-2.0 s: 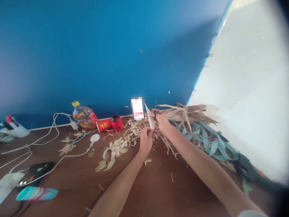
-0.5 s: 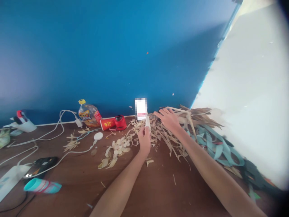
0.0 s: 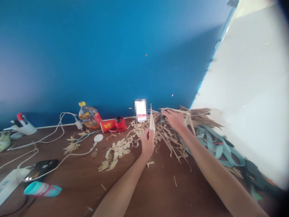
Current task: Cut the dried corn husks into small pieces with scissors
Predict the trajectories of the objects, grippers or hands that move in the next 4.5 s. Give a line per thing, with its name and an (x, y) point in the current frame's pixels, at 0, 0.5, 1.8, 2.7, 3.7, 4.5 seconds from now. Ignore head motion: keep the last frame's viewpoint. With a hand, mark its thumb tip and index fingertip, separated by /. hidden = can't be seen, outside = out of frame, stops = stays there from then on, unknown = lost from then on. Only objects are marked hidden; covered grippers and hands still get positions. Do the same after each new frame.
black-handled scissors: (164, 117) (167, 116) (161, 124) (166, 122) stops
pale dried corn husk: (152, 122) (149, 124) (154, 121) (156, 124) (157, 127) (155, 123)
left hand: (152, 130)/(151, 138) (150, 129)/(152, 134) (155, 130)/(154, 126) (156, 131)/(155, 127) (157, 131)/(157, 131) (155, 130)/(155, 134)
right hand: (169, 116)/(162, 111) (166, 120)/(166, 117) (168, 125)/(159, 122) (168, 125)/(166, 125) (168, 131)/(163, 125) (167, 130)/(160, 122)

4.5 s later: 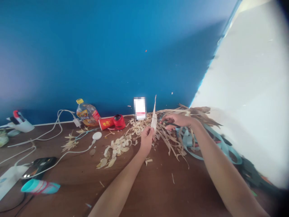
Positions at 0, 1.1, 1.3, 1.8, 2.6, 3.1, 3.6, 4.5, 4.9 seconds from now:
black-handled scissors: (165, 122) (165, 122) (165, 124) (162, 124) (159, 125) (160, 125) (161, 126) stops
pale dried corn husk: (154, 121) (151, 124) (150, 124) (152, 127) (144, 128) (143, 129) stops
left hand: (154, 128)/(154, 133) (152, 127)/(152, 131) (151, 127)/(150, 130) (156, 130)/(155, 129) (147, 126)/(145, 129) stops
right hand: (166, 128)/(159, 121) (164, 126)/(159, 121) (165, 130)/(159, 125) (161, 129)/(157, 124) (160, 133)/(156, 128) (161, 133)/(159, 131) (162, 133)/(158, 129) (162, 131)/(162, 130) (164, 131)/(163, 130)

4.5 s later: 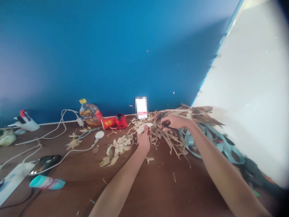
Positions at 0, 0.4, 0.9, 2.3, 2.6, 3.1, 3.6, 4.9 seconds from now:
black-handled scissors: (163, 124) (164, 125) (163, 125) (162, 124) (162, 121) (160, 120) (159, 121) (157, 121)
pale dried corn husk: (144, 128) (143, 128) (145, 127) (148, 125) (151, 127) (153, 128) (154, 129) (152, 128)
left hand: (148, 125)/(148, 127) (148, 125)/(147, 127) (150, 126)/(147, 126) (150, 126)/(149, 128) (153, 127)/(152, 129) (156, 128)/(155, 129) (152, 126)/(152, 130) (150, 126)/(151, 133)
right hand: (164, 130)/(164, 129) (166, 131)/(164, 130) (166, 132)/(161, 128) (161, 129)/(163, 130) (161, 128)/(159, 124) (157, 126)/(155, 124) stops

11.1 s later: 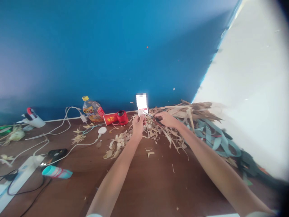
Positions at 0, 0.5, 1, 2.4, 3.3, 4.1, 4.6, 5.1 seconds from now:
right hand: (157, 122)/(154, 124) (156, 123)/(155, 124) (156, 123)/(155, 123) (157, 123)/(155, 123) (157, 123)/(156, 124) (157, 123)/(156, 124) (154, 124)/(152, 121) (153, 120)/(153, 116)

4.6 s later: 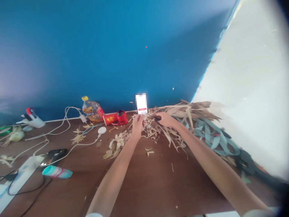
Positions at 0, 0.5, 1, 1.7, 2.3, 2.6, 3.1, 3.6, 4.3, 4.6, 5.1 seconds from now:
black-handled scissors: (154, 117) (156, 114) (157, 110) (158, 115) (157, 117) (156, 117) (157, 118) (157, 118) (156, 119) (156, 117) (157, 115)
pale dried corn husk: (141, 116) (143, 117) (147, 119) (147, 118) (146, 118) (145, 117) (144, 118) (143, 118) (143, 118) (145, 117) (147, 120)
left hand: (144, 115)/(144, 117) (146, 116)/(143, 117) (151, 120)/(149, 122) (149, 118)/(150, 123) (150, 118)/(149, 119) (149, 118)/(148, 119) (148, 118)/(148, 119) (146, 117)/(146, 118) (147, 117)/(148, 119) (147, 117)/(148, 119) (150, 120)/(148, 121)
right hand: (154, 123)/(152, 121) (152, 120)/(152, 116) (154, 115)/(153, 111) (157, 121)/(153, 116) (157, 123)/(154, 120) (155, 124)/(153, 119) (157, 123)/(156, 123) (156, 123)/(154, 122) (158, 123)/(157, 125) (157, 121)/(156, 122) (153, 120)/(151, 116)

